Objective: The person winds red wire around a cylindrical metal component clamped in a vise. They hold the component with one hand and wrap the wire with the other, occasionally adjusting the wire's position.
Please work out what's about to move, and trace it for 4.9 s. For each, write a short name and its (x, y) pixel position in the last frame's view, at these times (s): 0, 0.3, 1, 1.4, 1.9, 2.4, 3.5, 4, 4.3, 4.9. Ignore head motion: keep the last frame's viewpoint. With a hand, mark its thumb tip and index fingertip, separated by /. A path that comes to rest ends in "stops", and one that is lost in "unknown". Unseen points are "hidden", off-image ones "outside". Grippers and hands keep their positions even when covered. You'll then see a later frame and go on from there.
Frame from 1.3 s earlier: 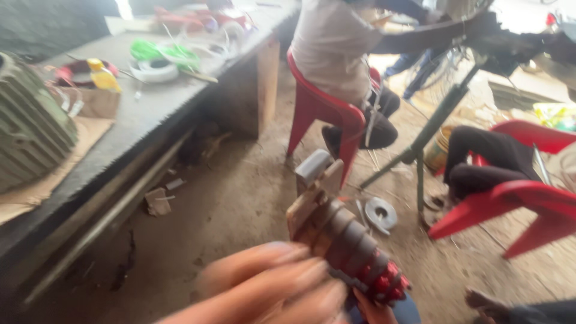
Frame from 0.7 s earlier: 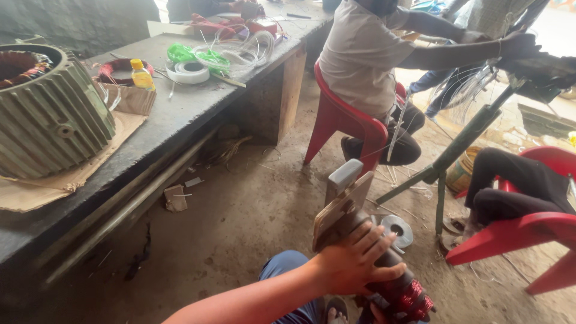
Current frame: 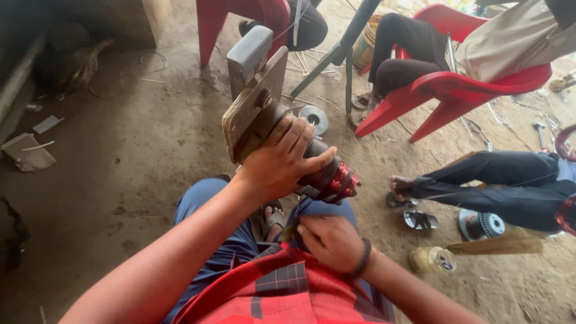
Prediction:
small yellowish wire guide tool: (290, 234) (353, 149) (281, 224) (283, 214) (284, 204) (285, 196) (303, 141) (310, 116) (273, 199) (276, 186)
red winding wire: (342, 180) (328, 186) (298, 161) (315, 164) (315, 156) (314, 151) hidden (301, 151) (305, 141) (294, 144)
left hand: (305, 172)/(331, 146) (294, 191)/(324, 157) (293, 162)/(307, 117) (286, 163)/(302, 121) (288, 157)/(303, 116) (286, 156)/(299, 112) (289, 152)/(297, 112) (289, 146)/(297, 111) stops
right hand: (302, 230)/(306, 230) (371, 149)/(367, 147) (305, 226)/(304, 216) (301, 182)/(294, 174) (293, 185)/(292, 181) (287, 200)/(286, 194) (321, 153)/(323, 159) (329, 128)/(328, 143) (287, 196)/(279, 196) (299, 182)/(301, 186)

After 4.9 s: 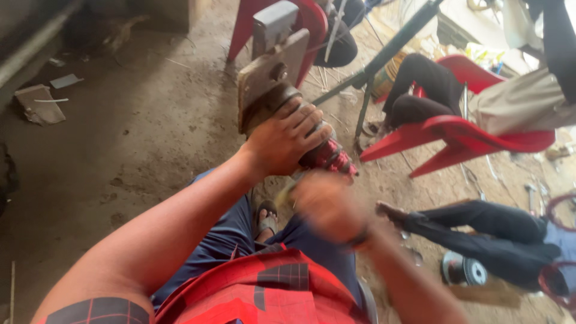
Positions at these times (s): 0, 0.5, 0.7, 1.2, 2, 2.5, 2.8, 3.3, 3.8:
small yellowish wire guide tool: (287, 193) (287, 185) (305, 173) (346, 145) (292, 190) (272, 214) (276, 214) (284, 214) (293, 214)
red winding wire: (332, 157) (336, 154) (332, 165) (333, 167) (335, 159) (334, 166) stops
right hand: (311, 193)/(312, 197) (318, 194)/(313, 194) (345, 154)/(339, 150) (346, 149)/(343, 148) (317, 200)/(317, 203) (297, 213)/(303, 214) (320, 171)/(317, 169) (335, 158)/(327, 153) (292, 216)/(294, 219)

